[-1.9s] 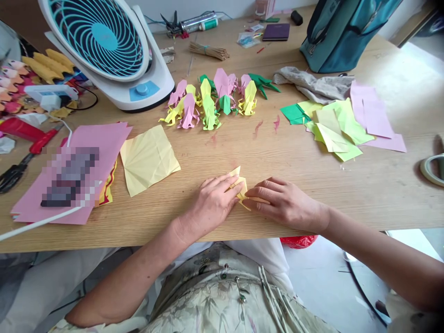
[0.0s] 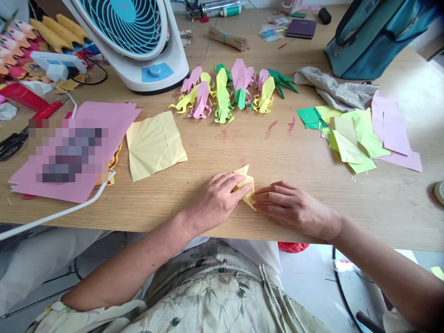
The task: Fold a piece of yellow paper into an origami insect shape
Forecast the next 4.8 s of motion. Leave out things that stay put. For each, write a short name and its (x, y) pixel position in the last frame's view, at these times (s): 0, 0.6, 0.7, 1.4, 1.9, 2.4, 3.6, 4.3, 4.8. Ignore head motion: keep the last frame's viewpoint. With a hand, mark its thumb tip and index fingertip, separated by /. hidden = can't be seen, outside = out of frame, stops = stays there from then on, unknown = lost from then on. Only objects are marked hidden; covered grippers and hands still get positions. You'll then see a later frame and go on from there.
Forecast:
folded yellow origami paper: (247, 187) (249, 187) (249, 186) (252, 195) (249, 193) (248, 194) (244, 187) (243, 194) (239, 191)
left hand: (240, 193)/(253, 188) (241, 193)/(256, 186) (242, 193)/(256, 184) (252, 187)/(252, 184) (252, 179)/(252, 179) (255, 180)/(251, 179) (233, 178)/(238, 180) (230, 184)/(238, 191) (231, 182)/(239, 181)
right hand: (269, 214)/(254, 213) (272, 218)/(254, 213) (272, 218)/(254, 213) (272, 220)/(253, 212) (272, 216)/(256, 211) (272, 220)/(258, 213) (266, 214)/(250, 208) (254, 191)/(242, 184) (248, 189)/(238, 177)

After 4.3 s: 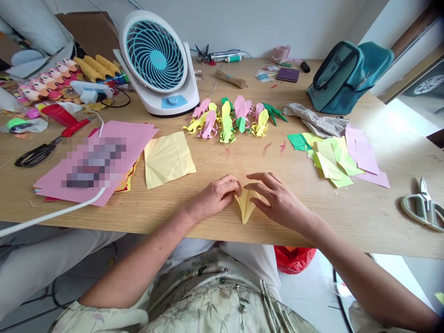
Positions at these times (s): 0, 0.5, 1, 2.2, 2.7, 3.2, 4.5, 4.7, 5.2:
folded yellow origami paper: (245, 202) (241, 198) (242, 197) (246, 187) (249, 188) (250, 183) (242, 188) stops
left hand: (234, 193)/(241, 199) (235, 191)/(242, 190) (245, 212)/(250, 182) (240, 186)/(247, 177) (238, 184)/(244, 180) (239, 191)/(241, 183) (231, 192)/(236, 190) (232, 193)/(237, 192) (234, 195)/(239, 190)
right hand: (254, 199)/(244, 192) (249, 197)/(241, 187) (253, 193)/(250, 192) (259, 188)/(252, 182) (263, 183)/(261, 184) (263, 176)/(263, 177) (245, 185)/(250, 187) (246, 185)/(250, 185) (244, 181)/(251, 184)

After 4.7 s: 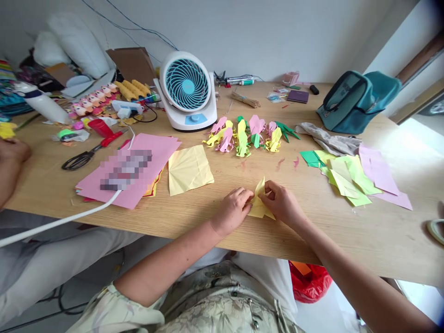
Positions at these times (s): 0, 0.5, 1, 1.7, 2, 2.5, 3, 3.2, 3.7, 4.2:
folded yellow origami paper: (259, 202) (260, 201) (259, 204) (263, 206) (263, 207) (264, 210) (263, 210) stops
left hand: (248, 204)/(253, 203) (251, 206)/(256, 201) (252, 219)/(258, 204) (253, 220)/(260, 203) (253, 220)/(261, 203) (253, 220)/(259, 210) (252, 219)/(257, 216) (248, 213)/(257, 214) (246, 212)/(255, 212) (246, 211)/(258, 209)
right hand: (262, 197)/(266, 197) (260, 193)/(266, 197) (259, 195)/(261, 197) (261, 187)/(261, 189) (262, 187)/(261, 186) (261, 190)/(260, 189) (261, 208)/(260, 193) (264, 208)/(261, 195) (262, 204)/(262, 195) (263, 198)/(267, 201)

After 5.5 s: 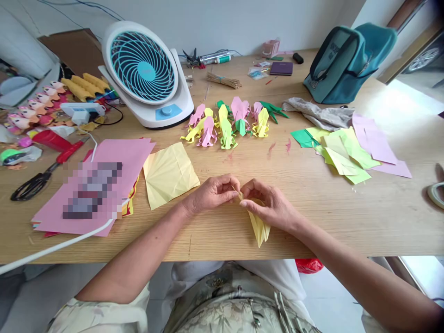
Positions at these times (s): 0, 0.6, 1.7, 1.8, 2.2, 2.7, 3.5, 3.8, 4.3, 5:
left hand: (241, 195)/(238, 194) (241, 192)/(240, 189) (238, 198)/(240, 201) (237, 198)/(239, 201) (238, 191)/(240, 194) (238, 185)/(244, 184) (241, 193)/(244, 193) (246, 197)/(248, 196) (250, 205)/(251, 207) (261, 217)/(263, 219)
right hand: (241, 204)/(245, 200) (244, 201)/(246, 200) (242, 202)/(243, 204) (242, 202)/(242, 205) (244, 199)/(246, 202) (244, 198)/(247, 202) (243, 206)/(243, 196) (243, 206)/(246, 203) (258, 221)/(256, 209) (268, 228)/(259, 227)

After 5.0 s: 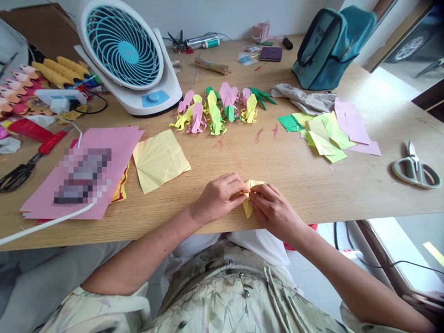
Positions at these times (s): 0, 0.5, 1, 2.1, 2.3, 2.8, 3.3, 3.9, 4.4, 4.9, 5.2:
folded yellow origami paper: (249, 196) (252, 195) (252, 196) (250, 199) (252, 198) (250, 197) (247, 199) (247, 206) (249, 205) (249, 200) (250, 199)
left hand: (247, 193)/(248, 194) (247, 197)/(248, 199) (246, 191)/(248, 192) (242, 190)/(244, 191) (244, 192)/(248, 186) (243, 186)/(247, 185) (241, 189)/(244, 186) (236, 196)/(246, 197) (236, 208)/(246, 203) (232, 210)/(245, 202) (230, 212)/(246, 203)
right hand: (252, 202)/(245, 203) (257, 205)/(247, 205) (259, 202)/(249, 199) (251, 188)/(252, 190) (256, 187)/(258, 192) (260, 190)/(256, 191) (255, 194)/(250, 197) (252, 207)/(242, 205) (261, 215)/(242, 211) (260, 216)/(241, 211) (261, 224)/(240, 217)

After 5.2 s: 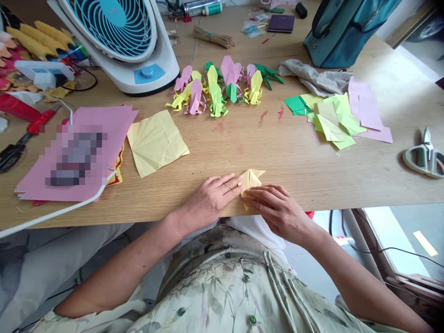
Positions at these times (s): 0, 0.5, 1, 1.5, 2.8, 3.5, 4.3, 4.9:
left hand: (228, 198)/(245, 189) (234, 210)/(245, 186) (234, 224)/(246, 190) (232, 224)/(247, 192) (258, 159)/(257, 140) (259, 156)/(260, 137) (255, 155)/(259, 134) (256, 152)/(258, 127)
right hand: (260, 210)/(239, 202) (253, 217)/(240, 198) (254, 218)/(241, 204) (258, 223)/(244, 210) (255, 222)/(243, 213) (245, 215)/(240, 204) (255, 228)/(241, 212) (255, 229)/(239, 213)

